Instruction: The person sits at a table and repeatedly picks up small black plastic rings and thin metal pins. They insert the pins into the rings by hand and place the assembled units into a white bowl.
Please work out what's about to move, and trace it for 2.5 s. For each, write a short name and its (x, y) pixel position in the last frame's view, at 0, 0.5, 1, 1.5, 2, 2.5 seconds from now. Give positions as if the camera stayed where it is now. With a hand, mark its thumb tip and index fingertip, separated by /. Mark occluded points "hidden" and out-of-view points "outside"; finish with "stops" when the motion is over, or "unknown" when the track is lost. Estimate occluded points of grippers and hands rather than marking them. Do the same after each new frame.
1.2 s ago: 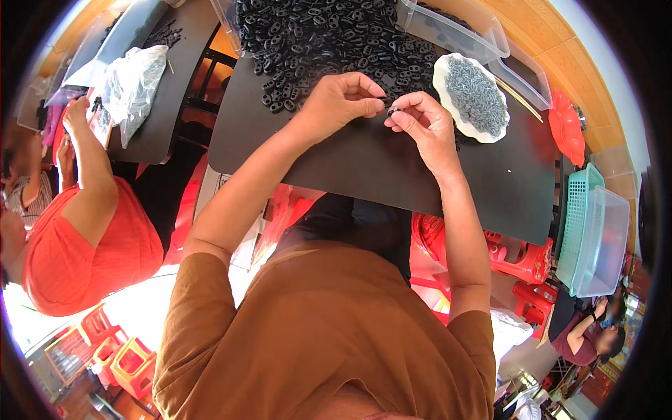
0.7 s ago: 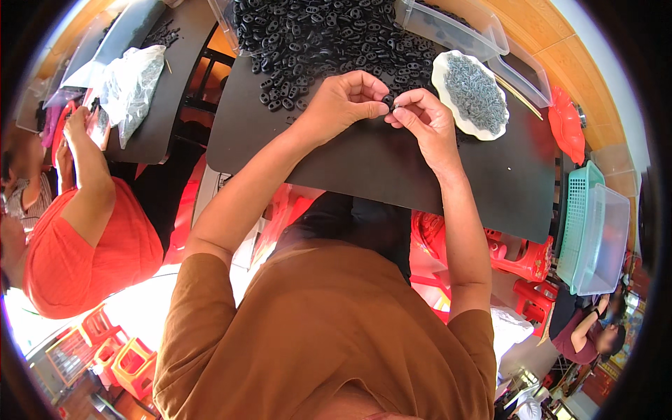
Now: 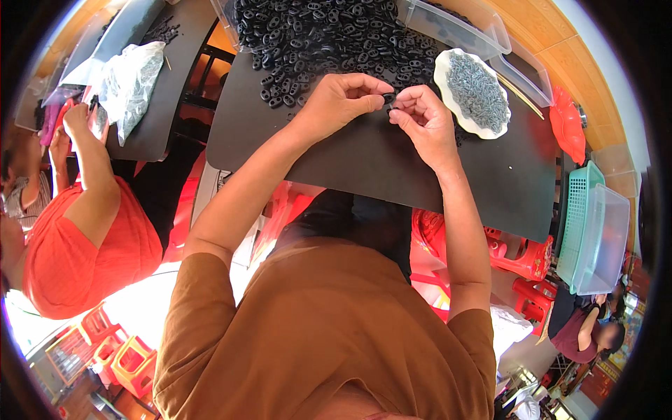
small black plastic ring: (388, 99) (389, 103) (384, 111) (391, 114) (392, 117) (392, 120)
left hand: (381, 102)/(387, 92) (378, 103)/(387, 95) (377, 110)/(385, 105) (384, 114)/(386, 108) (385, 117)/(387, 112) (384, 119)/(386, 116)
right hand: (392, 113)/(398, 102) (391, 112)/(396, 102) (385, 118)/(393, 109) (391, 119)/(397, 111) (394, 122)/(399, 116) (396, 123)/(400, 122)

